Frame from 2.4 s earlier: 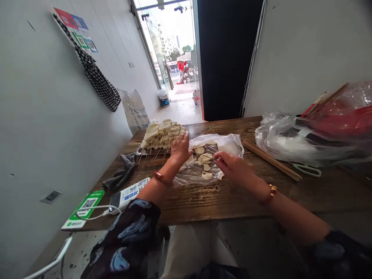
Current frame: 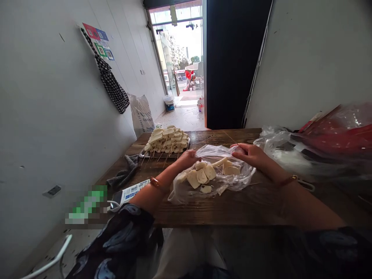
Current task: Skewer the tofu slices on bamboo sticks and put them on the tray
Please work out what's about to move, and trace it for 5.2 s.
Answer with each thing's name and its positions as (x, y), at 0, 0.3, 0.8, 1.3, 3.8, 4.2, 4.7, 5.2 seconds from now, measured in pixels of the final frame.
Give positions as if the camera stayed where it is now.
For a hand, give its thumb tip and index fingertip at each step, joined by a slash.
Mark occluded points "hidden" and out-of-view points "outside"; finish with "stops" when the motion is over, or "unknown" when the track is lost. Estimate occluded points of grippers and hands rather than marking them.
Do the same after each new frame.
clear plastic bag of tofu slices: (212, 174) (212, 173) (212, 174) (209, 176) (210, 169) (210, 168) (205, 169) (208, 166)
bamboo skewer: (234, 143) hidden hidden hidden hidden (240, 160) (203, 153) (201, 158)
left hand: (203, 162)/(200, 163) (201, 152)/(201, 153) (203, 156)/(199, 158) (207, 168)/(201, 165) (194, 165)/(192, 167) (191, 157)/(190, 162) stops
right hand: (233, 154)/(232, 151) (239, 156)/(238, 157) (237, 156)/(243, 161) (241, 152)/(246, 156) (261, 176)/(260, 173) (241, 165)/(240, 161) (202, 156)/(204, 159) (201, 163)/(202, 161)

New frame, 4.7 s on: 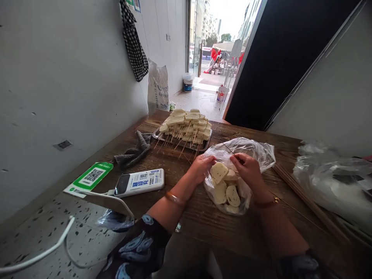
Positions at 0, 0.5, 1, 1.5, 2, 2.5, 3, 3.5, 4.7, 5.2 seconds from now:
clear plastic bag of tofu slices: (232, 174) (237, 172) (232, 171) (231, 170) (226, 170) (231, 172) stops
bamboo skewer: (232, 153) (230, 160) (248, 150) (247, 152) (258, 148) (245, 148) (258, 155) (234, 170) stops
pale tofu slice: hidden hidden hidden hidden hidden (240, 161) (222, 153) (220, 153) (225, 155) (231, 158)
left hand: (217, 156)/(215, 160) (217, 155)/(214, 159) (208, 154)/(204, 143) (225, 167)/(225, 160) (216, 162)/(213, 155) (244, 164)/(239, 161) (224, 151)/(221, 150) (225, 153)/(221, 151) (229, 157)/(225, 154) (236, 161)/(232, 159)
right hand: (230, 157)/(229, 160) (230, 167)/(229, 163) (247, 157)/(244, 160) (248, 155)/(245, 157) (255, 154)/(252, 156) (245, 158)/(239, 156) (255, 159)/(247, 164) (240, 181)/(228, 169) (237, 177)/(228, 169) (238, 176)/(232, 175)

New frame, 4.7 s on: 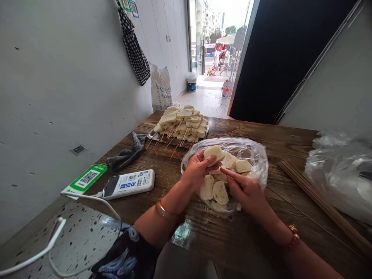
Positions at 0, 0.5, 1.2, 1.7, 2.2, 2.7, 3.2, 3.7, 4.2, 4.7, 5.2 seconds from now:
bamboo skewer: (224, 170) (225, 171) (225, 177) (229, 179) (225, 176) (229, 175) (241, 165) (240, 166) (224, 181) stops
pale tofu slice: (214, 154) (219, 157) (218, 164) (223, 167) (216, 162) (224, 164) (236, 154) (236, 154) (217, 171) (218, 169) (220, 170)
pale tofu slice: hidden hidden hidden hidden hidden hidden (218, 168) (209, 151) (199, 146) (200, 147) (203, 147)
left hand: (217, 156)/(216, 153) (223, 161)/(221, 158) (215, 159)/(223, 154) (220, 163)/(229, 157) (215, 157)/(222, 154) (224, 161)/(229, 154) (217, 175)/(219, 170) (210, 151)/(210, 150) (201, 145)/(201, 144) (202, 146)/(202, 144) (206, 147)/(203, 145)
right hand: (228, 179)/(220, 169) (230, 178)/(224, 176) (229, 182)/(226, 181) (231, 183)/(228, 183) (228, 181)/(224, 180) (231, 176)/(227, 177) (242, 164)/(236, 164) (241, 166)/(236, 165) (226, 182)/(222, 183) stops

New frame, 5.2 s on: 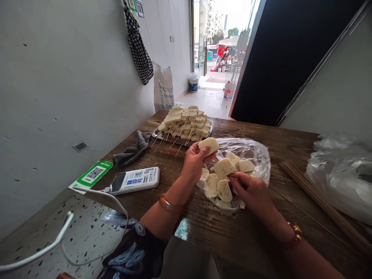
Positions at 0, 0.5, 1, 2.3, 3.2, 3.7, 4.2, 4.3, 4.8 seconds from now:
bamboo skewer: (230, 177) (230, 175) (231, 175) (235, 176) (241, 170) (255, 162) (247, 167) (244, 171) (239, 172)
pale tofu slice: (224, 168) (225, 167) (227, 165) (232, 168) (236, 161) (252, 152) (242, 159) (239, 163) (233, 165)
pale tofu slice: (209, 146) (213, 149) (217, 151) (220, 156) (225, 150) (243, 140) (232, 147) (226, 152) (222, 155)
pale tofu slice: hidden hidden hidden hidden (225, 189) (227, 191) (213, 148) (207, 145) (210, 144)
left hand: (212, 146)/(208, 143) (217, 150)/(213, 148) (215, 149)/(214, 148) (220, 156)/(226, 152) (227, 155)/(226, 146) (227, 188)/(225, 183) (213, 149)/(207, 143) (209, 146)/(204, 140) (203, 144)/(208, 139)
right hand: (231, 178)/(227, 179) (231, 177)/(228, 177) (233, 176)/(229, 176) (234, 177)/(232, 179) (243, 169)/(238, 169) (257, 162)/(251, 162) (248, 168)/(243, 171) (244, 171)/(240, 174) (239, 173)/(235, 174)

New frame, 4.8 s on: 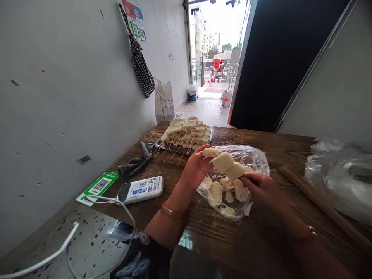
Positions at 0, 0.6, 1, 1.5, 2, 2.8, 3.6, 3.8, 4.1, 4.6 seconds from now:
bamboo skewer: (240, 178) (237, 181) (235, 182) (235, 183) (234, 182) (233, 183) (234, 182) (230, 179) (235, 175) (284, 161)
pale tofu slice: (234, 171) (231, 174) (230, 176) (230, 175) (229, 174) (228, 176) (230, 176) (226, 172) (230, 168) (282, 153)
pale tofu slice: (223, 162) (220, 166) (219, 165) (219, 166) (219, 165) (220, 167) (222, 167) (216, 163) (220, 159) (278, 142)
pale tofu slice: (210, 152) (206, 153) (207, 153) (206, 153) (211, 155) (211, 158) (215, 159) (208, 157) (213, 150) (273, 134)
left hand: (204, 152)/(208, 147) (204, 155)/(202, 145) (205, 156)/(205, 146) (205, 156)/(204, 146) (212, 158)/(210, 147) (213, 156)/(217, 153) (219, 158)/(221, 158) (215, 153)/(215, 152) (210, 149)/(213, 145) (226, 167)/(227, 165)
right hand: (240, 179)/(237, 180) (238, 181)/(234, 182) (236, 181)/(234, 184) (235, 181)/(233, 184) (233, 182)/(232, 186) (233, 182)/(233, 188) (232, 182)/(232, 188) (233, 181)/(229, 180) (238, 175)/(233, 175) (283, 161)/(278, 161)

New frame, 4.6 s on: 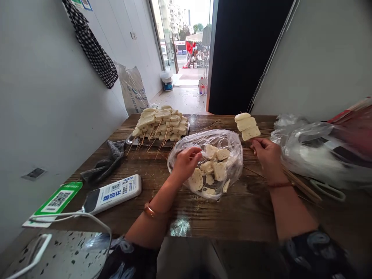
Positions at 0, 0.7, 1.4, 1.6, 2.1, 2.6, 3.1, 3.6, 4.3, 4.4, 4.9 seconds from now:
bamboo skewer: (253, 140) (249, 145) (250, 149) stops
pale tofu slice: (251, 133) (245, 141) (246, 144) stops
pale tofu slice: (246, 124) (241, 136) stops
pale tofu slice: (242, 117) (237, 132) stops
pale tofu slice: hidden (205, 159) (203, 155) (204, 155) (199, 153) (196, 153) hidden hidden hidden hidden hidden
bamboo skewer: (264, 178) hidden hidden (258, 177) (223, 161) (213, 156) (225, 151) (228, 149) (212, 159) (213, 158) (208, 164)
pale tofu slice: hidden hidden hidden hidden hidden (219, 173) (219, 173) (220, 168) (198, 153) stops
left hand: (202, 155)/(203, 153) (203, 165)/(207, 154) (202, 152)/(203, 147) (203, 155)/(203, 149) (198, 152)/(197, 149) (199, 154)/(198, 148) (210, 167)/(216, 159) (217, 169)/(222, 167) (200, 152)/(196, 150) (199, 151)/(194, 150) (198, 150)/(194, 149)
right hand: (251, 140)/(248, 142) (252, 146)/(249, 146) (254, 173)/(255, 174) (260, 176)/(261, 179) (239, 163)/(232, 159) (222, 159)/(217, 158) (227, 154)/(221, 153) (228, 153)/(221, 151) (217, 164)/(210, 162) (217, 163)/(211, 162) (212, 168)/(205, 168)

